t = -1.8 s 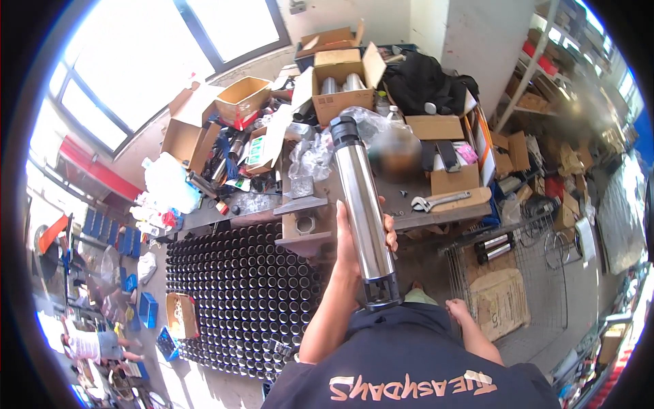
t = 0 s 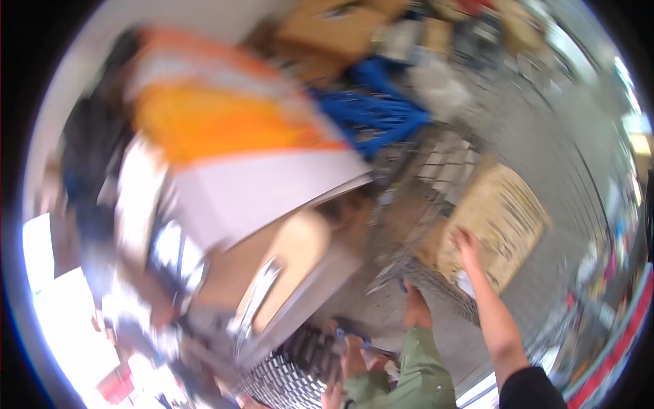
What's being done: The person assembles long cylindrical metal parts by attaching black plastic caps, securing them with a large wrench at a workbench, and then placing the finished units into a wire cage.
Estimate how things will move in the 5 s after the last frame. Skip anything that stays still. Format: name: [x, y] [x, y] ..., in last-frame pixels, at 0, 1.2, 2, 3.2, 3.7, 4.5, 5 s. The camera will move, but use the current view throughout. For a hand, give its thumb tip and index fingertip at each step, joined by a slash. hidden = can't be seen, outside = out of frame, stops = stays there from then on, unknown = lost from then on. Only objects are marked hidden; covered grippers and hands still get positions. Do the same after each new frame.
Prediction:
steel cylinder with black caps: hidden [324, 392] outside outside outside outside outside
long dark metal bar: hidden hidden [234, 356] [206, 399] outside outside outside
left hand: [339, 384]/[342, 386] [330, 404]/[339, 399] outside outside outside outside outside
right hand: [457, 231]/[455, 226] [286, 345]/[297, 347] [313, 391]/[336, 386] outside outside outside outside

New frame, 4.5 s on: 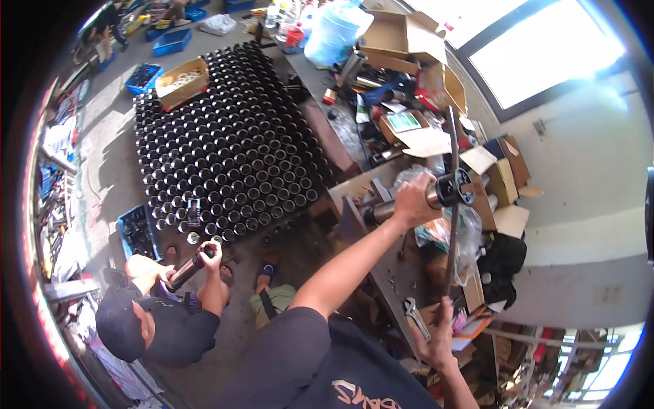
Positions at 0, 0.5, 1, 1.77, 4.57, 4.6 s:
long dark metal bar: [453, 220] [396, 198] [452, 190] [430, 173] [442, 181] [448, 184]
left hand: [438, 207]/[431, 181] [470, 229]/[459, 221] [421, 231]/[416, 242] [361, 100]/[351, 97] [401, 106]/[392, 97] [407, 109]/[398, 100]
right hand: [422, 321]/[444, 293] [317, 262]/[307, 251] [463, 133]/[457, 137] [480, 218]/[479, 227] [481, 264]/[485, 266] [476, 272]/[480, 276]

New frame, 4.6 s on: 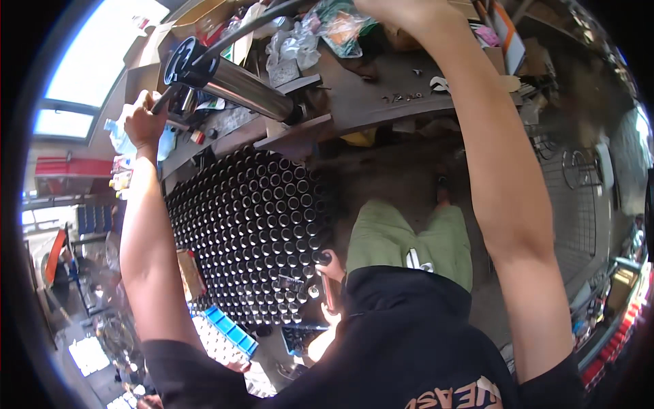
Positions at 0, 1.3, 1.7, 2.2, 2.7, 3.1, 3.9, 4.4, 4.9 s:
steel cylinder with black caps: [240, 85] [240, 85] [240, 85] [240, 85] [240, 85] [210, 111] [306, 117] [249, 87] [269, 66]
long dark metal bar: [223, 43] [213, 26] [209, 36] [231, 49] outside outside [368, 64] [360, 74] [360, 74]
left hand: [161, 96]/[154, 107] [173, 134]/[172, 148] [160, 136]/[160, 152] [160, 126]/[163, 143] [277, 117]/[275, 99] [263, 121]/[237, 109] [252, 131]/[330, 103] [201, 121]/[292, 90] [202, 136]/[273, 75]
right hand: outside outside outside outside outside outside [407, 131]/[406, 145] [463, 156]/[463, 165] [437, 154]/[440, 159]

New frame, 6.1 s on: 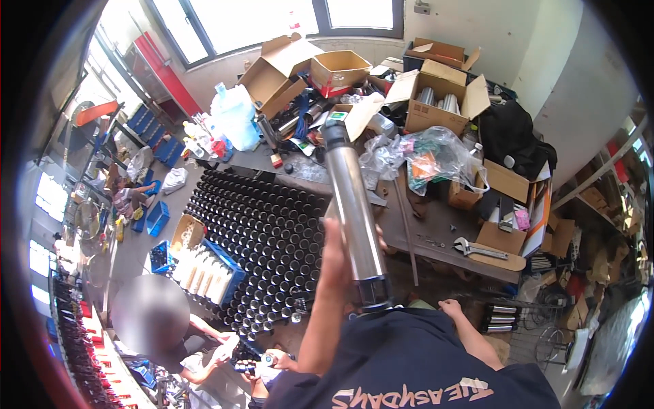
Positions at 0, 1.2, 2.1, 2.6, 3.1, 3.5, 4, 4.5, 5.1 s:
steel cylinder with black caps: [355, 215] [366, 213] [360, 213] [366, 209] [377, 206] [462, 258] [481, 345] [491, 338] hidden
left hand: [322, 218]/[367, 212] [346, 196]/[369, 203] [340, 195]/[361, 200] [345, 204]/[370, 207] [372, 211]/[367, 193] [469, 282]/[467, 272] [423, 329]/[418, 324] [415, 329]/[406, 331] [380, 319]/[374, 318]
right hand: [438, 301]/[440, 305] [442, 293]/[442, 298] [413, 270]/[419, 268] [431, 293]/[433, 296] [434, 300]/[435, 303] [437, 315]/[443, 293] [473, 344]/[469, 352] [482, 336]/[484, 342] [450, 325]/[450, 323]

